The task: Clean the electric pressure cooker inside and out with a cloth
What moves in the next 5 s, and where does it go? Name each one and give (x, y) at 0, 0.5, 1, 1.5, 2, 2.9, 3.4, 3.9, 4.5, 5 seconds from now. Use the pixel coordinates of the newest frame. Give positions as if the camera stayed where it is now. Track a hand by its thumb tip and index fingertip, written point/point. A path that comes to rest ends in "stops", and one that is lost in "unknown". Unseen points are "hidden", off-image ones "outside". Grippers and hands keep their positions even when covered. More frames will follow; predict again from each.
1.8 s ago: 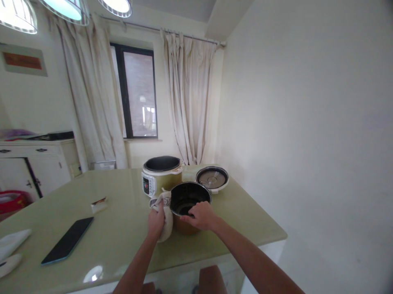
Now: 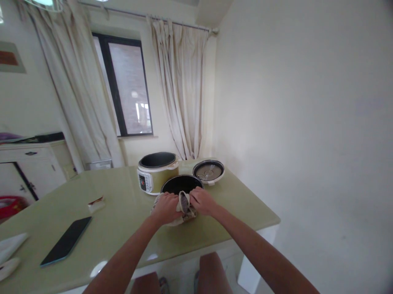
beige printed cloth: (183, 209) (169, 211) (174, 214) (195, 215) (188, 221) (195, 219) (197, 221) (228, 195) (267, 220) (239, 224)
copper-colored inner pot: (182, 194) (184, 196) (185, 198) (185, 200) (185, 200) (180, 207) (180, 208) (186, 215) (229, 197) (236, 188)
left hand: (182, 211)/(178, 206) (166, 192)/(169, 187) (166, 193)/(170, 190) (170, 191)/(173, 185) (176, 201)/(177, 207) (171, 201)/(169, 212) (182, 217)/(173, 221) (175, 237)/(169, 224) (228, 214)/(219, 204) (228, 197)/(222, 179)
right hand: (189, 197)/(189, 199) (168, 208)/(173, 193) (162, 219)/(172, 204) (197, 219)/(195, 207) (180, 228)/(185, 211) (195, 223)/(193, 213) (198, 222)/(193, 214) (230, 194)/(233, 188) (271, 213)/(281, 215) (237, 224)/(242, 221)

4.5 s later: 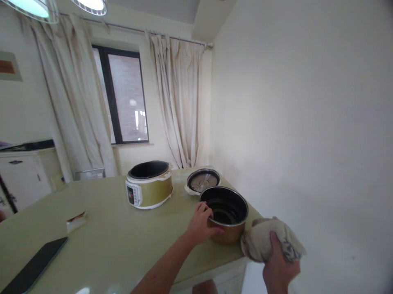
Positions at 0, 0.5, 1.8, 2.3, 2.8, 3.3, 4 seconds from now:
beige printed cloth: (268, 240) (237, 244) (233, 243) (234, 248) (192, 184) (147, 201) (158, 197)
copper-colored inner pot: (224, 214) (232, 203) (228, 204) stops
green and white pressure cooker body: (150, 184) (150, 184) (170, 211) (158, 208) (152, 208) (156, 211) (157, 210)
left hand: (224, 233)/(214, 220) (224, 212)/(218, 191) (168, 219)/(167, 211) (152, 212)/(154, 202) (138, 180)/(137, 180) (135, 181)/(140, 183) (136, 185)/(143, 180)
right hand: (272, 232)/(283, 233) (234, 245)/(241, 241) (231, 236)/(237, 232) (233, 240)/(238, 237) (190, 191)/(191, 178) (118, 215)/(138, 197) (142, 199)/(151, 199)

